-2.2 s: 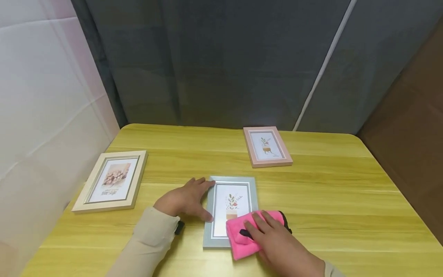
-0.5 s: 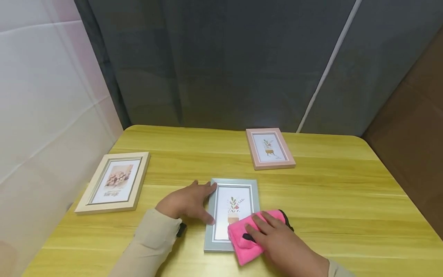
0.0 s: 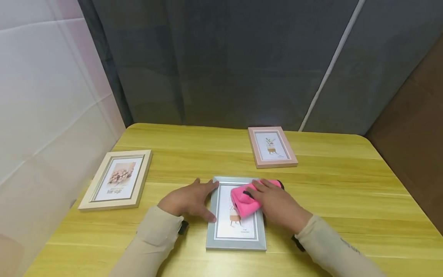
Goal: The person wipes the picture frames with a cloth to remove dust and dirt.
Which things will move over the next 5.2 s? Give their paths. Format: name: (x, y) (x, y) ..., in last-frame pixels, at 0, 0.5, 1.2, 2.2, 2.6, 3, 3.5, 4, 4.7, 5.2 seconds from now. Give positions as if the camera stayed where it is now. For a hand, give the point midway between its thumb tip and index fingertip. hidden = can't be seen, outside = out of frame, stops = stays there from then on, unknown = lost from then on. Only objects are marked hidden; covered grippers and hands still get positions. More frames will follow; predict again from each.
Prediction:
pink cloth with black trim: (251, 198) (249, 191) (256, 233) (251, 206) (255, 234) (251, 201) (247, 188) (259, 179) (253, 180) (237, 184)
light blue picture frame: (236, 212) (237, 211) (237, 211) (237, 211) (237, 211) (237, 211) (237, 210) (253, 212) stops
right hand: (242, 196) (240, 189) (249, 230) (244, 203) (249, 230) (243, 198) (243, 181) (252, 175) (246, 179) (229, 180)

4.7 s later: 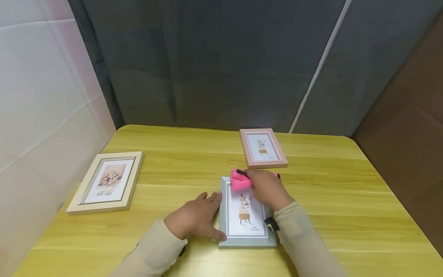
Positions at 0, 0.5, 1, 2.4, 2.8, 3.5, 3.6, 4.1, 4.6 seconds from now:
pink cloth with black trim: (244, 180) (229, 185) (250, 178) (227, 183) (246, 177) (234, 183) (234, 183) (240, 182) (233, 182)
right hand: (238, 179) (220, 180) (240, 177) (220, 179) (238, 176) (226, 182) (226, 181) (233, 179) (224, 179)

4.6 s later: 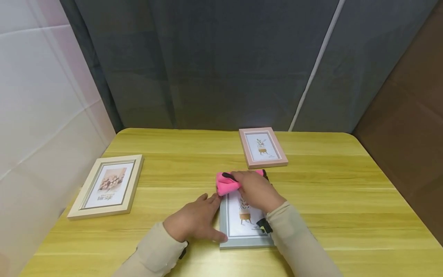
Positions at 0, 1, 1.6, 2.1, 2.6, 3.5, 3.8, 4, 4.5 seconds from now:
pink cloth with black trim: (233, 182) (248, 175) (239, 181) (245, 178) (244, 180) (230, 190) (230, 190) (229, 195) (231, 207)
light blue picture frame: (246, 211) hidden hidden (247, 211) (247, 210) (240, 202) stops
right hand: (224, 180) (240, 174) (230, 180) (239, 177) (238, 177) (220, 192) (221, 193) (220, 197) (217, 210)

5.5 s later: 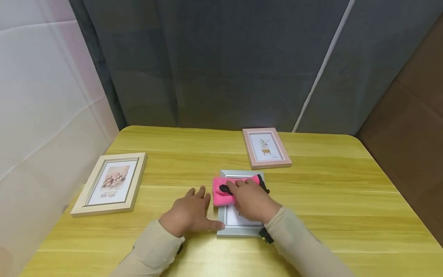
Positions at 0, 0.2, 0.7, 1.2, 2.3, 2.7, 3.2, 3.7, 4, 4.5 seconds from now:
pink cloth with black trim: (234, 191) (233, 207) (231, 190) (231, 204) (228, 205) (257, 175) (255, 183) (240, 183) (225, 202) hidden
light blue picture frame: (244, 203) (244, 203) (243, 203) (243, 203) (244, 203) (244, 202) (243, 203) (226, 193) (226, 193) hidden
left hand: (207, 209) (207, 209) (207, 209) (207, 209) (208, 209) (209, 204) (212, 205) (197, 196) (195, 193) unknown
right hand: (221, 193) (221, 206) (222, 192) (222, 204) (222, 198) (248, 172) (247, 181) (235, 180) (219, 196) unknown

